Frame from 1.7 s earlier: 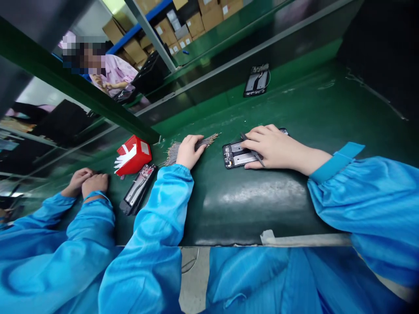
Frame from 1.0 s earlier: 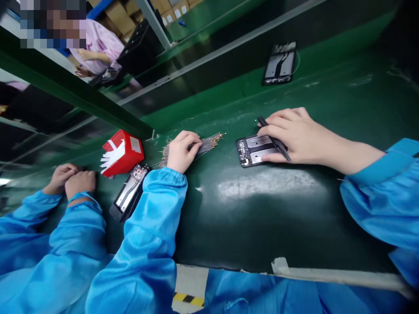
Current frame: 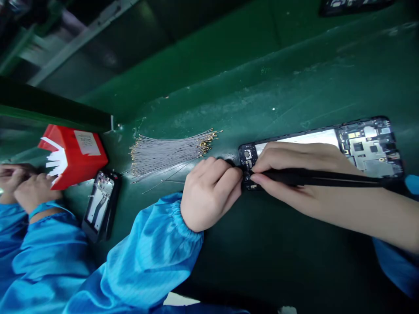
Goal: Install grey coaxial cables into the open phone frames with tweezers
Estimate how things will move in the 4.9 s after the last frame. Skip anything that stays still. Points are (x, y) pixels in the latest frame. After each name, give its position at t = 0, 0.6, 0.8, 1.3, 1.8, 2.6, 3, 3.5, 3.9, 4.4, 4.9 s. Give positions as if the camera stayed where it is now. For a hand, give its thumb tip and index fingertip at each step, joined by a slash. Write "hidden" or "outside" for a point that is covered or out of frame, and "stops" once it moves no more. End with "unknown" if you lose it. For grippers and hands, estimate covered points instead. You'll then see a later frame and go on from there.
black tweezers: (318, 178) (316, 166) (315, 169) (292, 187) outside outside outside outside outside (366, 201) (366, 197)
open black phone frame: (319, 155) (318, 156) (319, 157) (321, 159) (271, 164) (265, 169) (264, 169) (264, 169) (274, 171) (269, 171) (270, 171)
grey coaxial cable: (193, 181) (193, 180) (193, 180) (193, 180) (264, 190) (276, 190) (276, 189) (274, 189) (266, 188) stops
left hand: (241, 178)/(239, 178) (240, 179)/(238, 180) (241, 179)/(238, 179) (239, 183)/(239, 183) (252, 205)/(256, 204) (290, 201)/(289, 202) (289, 201)/(288, 204) (291, 203)/(289, 204) (290, 192)/(292, 189) (289, 190)/(305, 181) (291, 202)/(308, 196)
right hand: (259, 174)/(258, 181) (255, 171)/(252, 175) (255, 173)/(252, 175) (253, 180)/(251, 185) (377, 172)/(368, 173) (356, 205)/(361, 196) (359, 203)/(352, 197) (362, 219)/(344, 218) (353, 178)/(327, 172) (330, 194)/(315, 180) (334, 190)/(323, 178)

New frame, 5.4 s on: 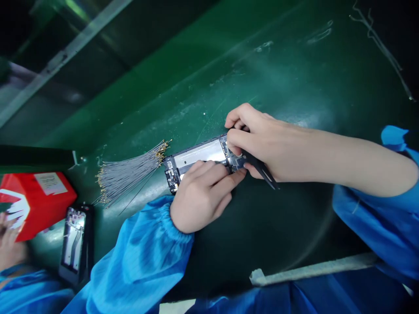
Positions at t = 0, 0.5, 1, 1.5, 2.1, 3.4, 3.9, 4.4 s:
black tweezers: (259, 167) (261, 161) (256, 160) (251, 159) (248, 156) (240, 155) (241, 155) (245, 157)
left hand: (230, 185)/(243, 174) (217, 182)/(234, 174) (218, 184)/(235, 175) (219, 186)/(235, 175) (213, 184)/(231, 180) (217, 191)/(228, 194) (224, 185)/(229, 182) (220, 175)/(222, 174)
right hand: (246, 158)/(241, 156) (242, 160)/(240, 154) (239, 159)/(238, 151) (234, 162)/(236, 150) (229, 164)/(233, 148) (240, 162)/(231, 147) (235, 161)/(231, 146) (232, 163)/(231, 147)

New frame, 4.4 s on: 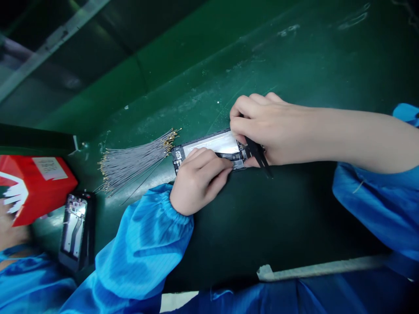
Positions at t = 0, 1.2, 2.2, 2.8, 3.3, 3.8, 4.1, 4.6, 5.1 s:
black tweezers: (257, 152) (251, 159) (269, 103) (331, 6) hidden hidden hidden (272, 119) (262, 159)
open black phone frame: (218, 153) (218, 153) (212, 22) stops
open black phone frame: hidden hidden hidden hidden hidden hidden hidden (249, 134) (243, 142)
left hand: (231, 169)/(232, 168) (227, 175)/(229, 179) (223, 171)/(228, 169) (215, 121)/(212, 100) (231, 82)/(223, 55) (219, 94)/(213, 70) (167, 125)/(168, 118) (172, 128)/(175, 130) (190, 137)/(196, 134)
right hand: (243, 158)/(243, 141) (235, 162)/(242, 144) (253, 99)/(265, 81) outside unknown

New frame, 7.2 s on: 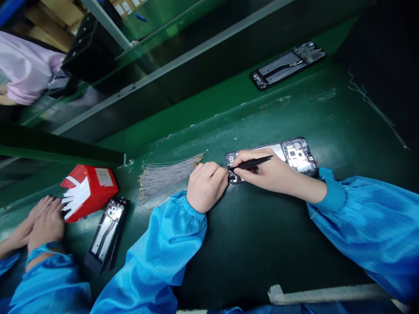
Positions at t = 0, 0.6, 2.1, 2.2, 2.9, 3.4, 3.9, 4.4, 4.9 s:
black tweezers: (251, 163) (252, 160) (250, 172) (249, 173) (298, 145) (317, 168) (315, 173) stops
open black phone frame: (270, 161) (271, 162) (270, 161) (271, 162) (270, 161) (240, 168) stops
grey coaxial cable: (189, 188) (188, 188) hidden hidden (261, 190) (248, 196) (247, 185) stops
left hand: (227, 173)/(226, 175) (228, 173)/(226, 174) (229, 173)/(226, 174) (229, 173)/(226, 174) (234, 187)/(234, 188) (246, 193)/(244, 194) (250, 187)/(249, 189) stops
right hand: (238, 169)/(235, 171) (238, 168)/(236, 169) (237, 174)/(236, 177) (237, 174)/(236, 179) (279, 150)/(281, 156) (283, 174)/(284, 178) (284, 179)/(284, 183) stops

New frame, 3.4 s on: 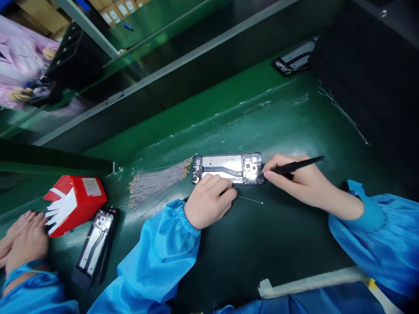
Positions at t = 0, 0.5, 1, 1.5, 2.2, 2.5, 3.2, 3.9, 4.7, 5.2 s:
black tweezers: (293, 166) (292, 170) (292, 170) (291, 172) (292, 179) (290, 190) (292, 187) (286, 175) (267, 169) (259, 163)
grey coaxial cable: (236, 196) (234, 186) (233, 186) (232, 186) (232, 185) (232, 185) (230, 185) (228, 183) stops
left hand: (234, 193)/(232, 195) (238, 188)/(237, 189) (238, 188)/(237, 189) (238, 187)/(236, 189) (238, 188)/(237, 190) (239, 189)/(237, 189) (241, 185)/(241, 187) (245, 178)/(244, 181) (244, 189)/(254, 185) (245, 190)/(254, 185)
right hand: (265, 173)/(266, 177) (266, 177)/(266, 181) (266, 177)/(267, 182) (265, 180)/(265, 183) (267, 183)/(266, 186) (265, 188)/(266, 194) (265, 188)/(265, 193) (266, 171)/(256, 169) (262, 178)/(249, 167) (259, 176)/(246, 163)

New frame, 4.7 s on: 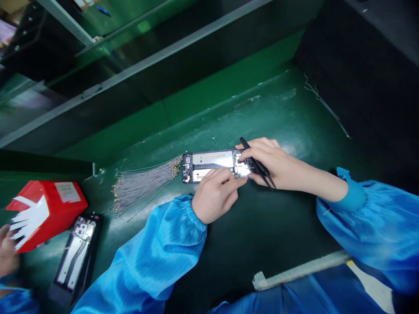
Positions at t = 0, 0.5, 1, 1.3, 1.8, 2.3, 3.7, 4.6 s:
black tweezers: (258, 164) (250, 158) (248, 160) (248, 159) (246, 159) (244, 158) (234, 158) (233, 160)
left hand: (236, 186)/(246, 181) (237, 186)/(246, 181) (229, 185)/(239, 181) (229, 182)/(239, 179) (227, 183)/(237, 180) (228, 183)/(237, 180) (224, 179)/(228, 180) (222, 182)/(228, 185)
right hand: (253, 173)/(241, 163) (250, 172)/(237, 159) (251, 172)/(238, 160) (247, 173)/(237, 160) (243, 174)/(236, 159) (243, 173)/(234, 158) (232, 175)/(226, 160) (234, 174)/(225, 161)

